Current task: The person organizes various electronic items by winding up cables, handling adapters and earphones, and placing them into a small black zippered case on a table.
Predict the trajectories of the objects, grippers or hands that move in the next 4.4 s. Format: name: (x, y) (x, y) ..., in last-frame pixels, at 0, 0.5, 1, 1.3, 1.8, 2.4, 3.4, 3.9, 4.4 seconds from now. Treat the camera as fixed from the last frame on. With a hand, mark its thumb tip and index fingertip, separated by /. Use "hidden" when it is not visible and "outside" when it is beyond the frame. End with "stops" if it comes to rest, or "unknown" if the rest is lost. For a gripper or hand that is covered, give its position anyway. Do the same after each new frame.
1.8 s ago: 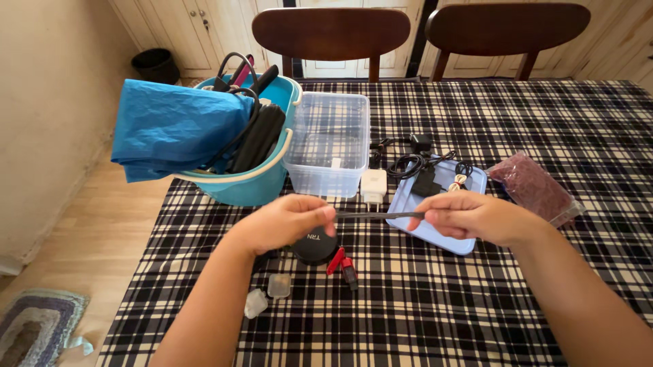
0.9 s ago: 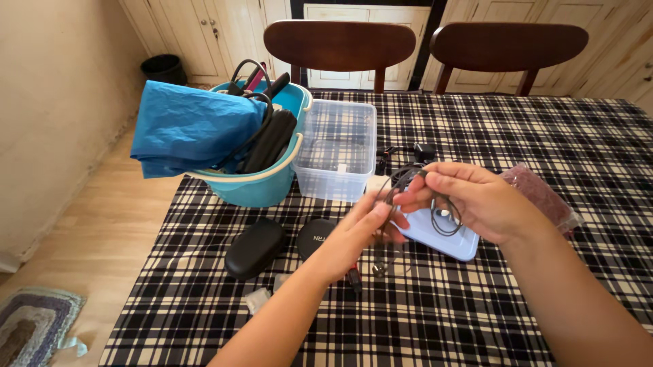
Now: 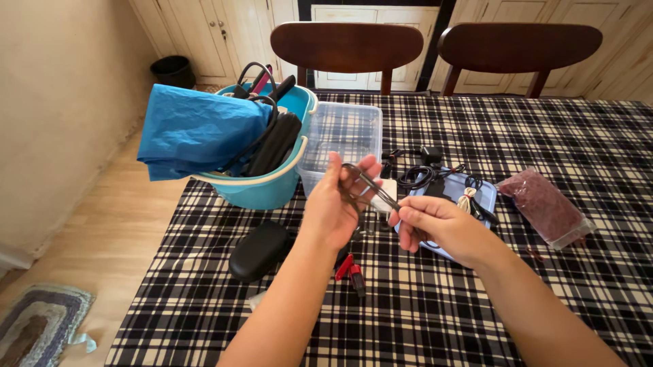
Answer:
thin black cable: (373, 190) (366, 212) (395, 219) (394, 217) (404, 210) (409, 224) (435, 201) (416, 190) (429, 217)
left hand: (327, 155)/(343, 178) (347, 162)/(356, 175) (394, 192)/(401, 204) (392, 192)/(401, 210) (423, 224)/(402, 206) (410, 235)/(412, 239) (426, 215)/(438, 227) (411, 206)/(415, 218) (413, 228)/(412, 237)
right hand: (407, 210)/(395, 224) (400, 243)/(389, 243) (404, 225)/(405, 216) (399, 226)/(399, 221) (401, 222)/(397, 198) (417, 226)/(413, 218) (478, 230)/(474, 227) (449, 209)/(443, 214) (432, 243)/(429, 190)

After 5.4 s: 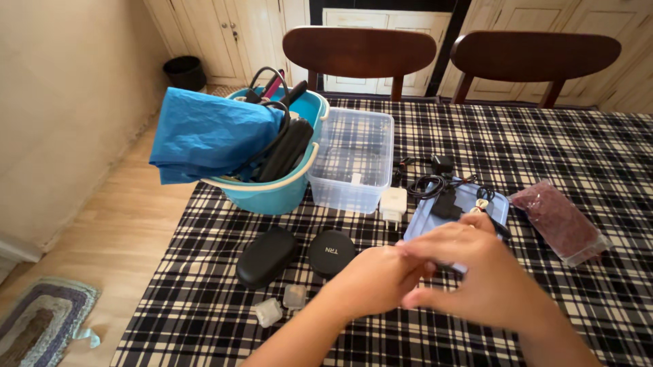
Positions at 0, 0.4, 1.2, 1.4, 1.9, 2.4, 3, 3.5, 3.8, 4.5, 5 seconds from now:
thin black cable: (434, 264) (398, 207) (426, 267) (427, 276) (417, 281) (447, 301) (491, 196) (462, 193) stops
oval black case: (266, 258) (266, 258) (266, 258) (266, 258) (266, 258) (266, 258) (266, 258) (266, 258) (263, 247) (273, 246) (267, 253)
round black TRN case: (332, 253) (332, 253) (332, 253) (332, 253) (332, 253) (332, 253) (332, 253) (332, 253) (321, 248) (331, 235) (338, 239)
left hand: (427, 267)/(428, 268) (398, 220)/(418, 230) (432, 273)/(438, 274) (436, 282)/(437, 275) (416, 284)/(407, 276) (447, 305)/(447, 304) (491, 202)/(481, 197) (330, 273)/(327, 243) (282, 266)/(257, 217) (289, 266)/(266, 216) (284, 164)/(268, 153)
right hand: (417, 301)/(406, 248) (473, 260)/(474, 286) (442, 276)/(436, 265) (447, 279)/(444, 272) (439, 281)/(439, 273) (457, 302)/(447, 294) (503, 188)/(506, 175) (390, 236)/(387, 218) (310, 271)/(311, 222) (317, 252)/(325, 211) (304, 135)/(309, 119)

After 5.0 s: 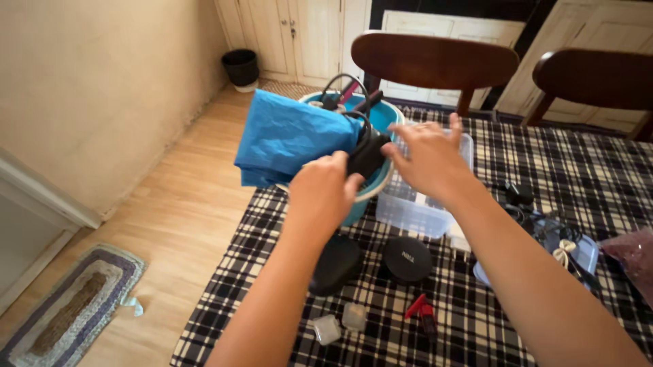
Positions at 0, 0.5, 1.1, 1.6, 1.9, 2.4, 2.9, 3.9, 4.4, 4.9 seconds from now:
rectangular black zippered case: (367, 155) (378, 136) (460, 252) (471, 319) (467, 316) (446, 279) (491, 334) (494, 365) outside outside
slim black audio adapter: hidden hidden hidden hidden hidden hidden hidden (471, 361) (483, 341) (520, 297)
short copper adapter cable: hidden hidden hidden hidden hidden hidden hidden (482, 329) (503, 352) outside
left hand: (359, 181)/(343, 167) (368, 147)/(349, 117) (501, 322)/(438, 203) outside/(461, 278) (481, 347)/(451, 295) (435, 294)/(415, 253) (478, 299)/(481, 270) (451, 336)/(442, 306) stops
right hand: (383, 152)/(388, 135) (407, 165)/(405, 128) (517, 305)/(533, 268) (515, 308)/(507, 289) (520, 292)/(529, 275) (531, 301)/(535, 283) (529, 357)/(514, 289) outside/(560, 353) (512, 349)/(500, 327) (555, 321)/(536, 311)

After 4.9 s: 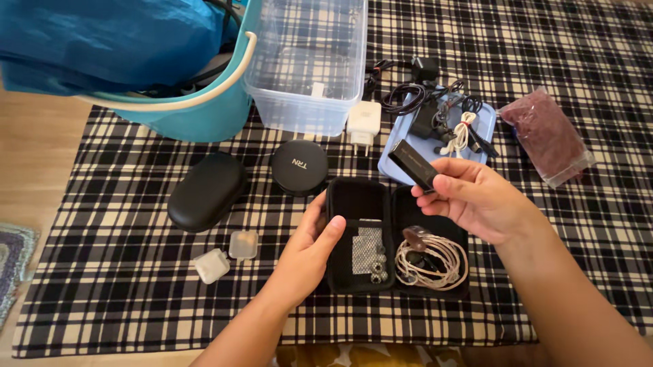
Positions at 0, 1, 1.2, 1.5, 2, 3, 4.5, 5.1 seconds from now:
slim black audio adapter: (413, 166) (443, 187) (425, 190) (410, 192) (426, 194) (412, 207) (404, 199) (445, 191)
short copper adapter cable: (417, 238) (420, 217) (401, 223) (387, 227) (354, 223) (358, 227) (388, 212) (427, 195)
left hand: (339, 219)/(340, 190) (350, 229)/(326, 181) (386, 245)/(371, 205) (383, 229)/(383, 214) (355, 217)/(360, 209) (357, 224)/(350, 221) (384, 223)/(388, 193) (432, 266)/(436, 240)
right hand: (442, 181)/(426, 176) (422, 209)/(419, 198) (415, 203)/(409, 195) (411, 197)/(398, 193) (442, 182)/(426, 177) (427, 220)/(437, 184) (402, 213)/(391, 179) (428, 208)/(423, 179)

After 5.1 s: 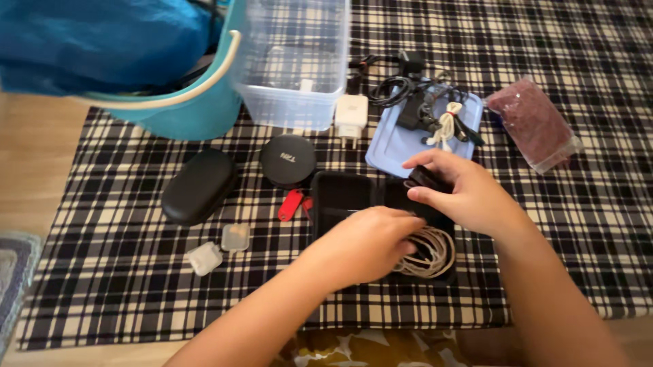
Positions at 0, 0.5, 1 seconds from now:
slim black audio adapter: (428, 180) (421, 185) (430, 196)
short copper adapter cable: (410, 185) (404, 192) (399, 202)
left hand: (414, 252)/(418, 228) (401, 262)/(403, 221) (407, 272)/(400, 229)

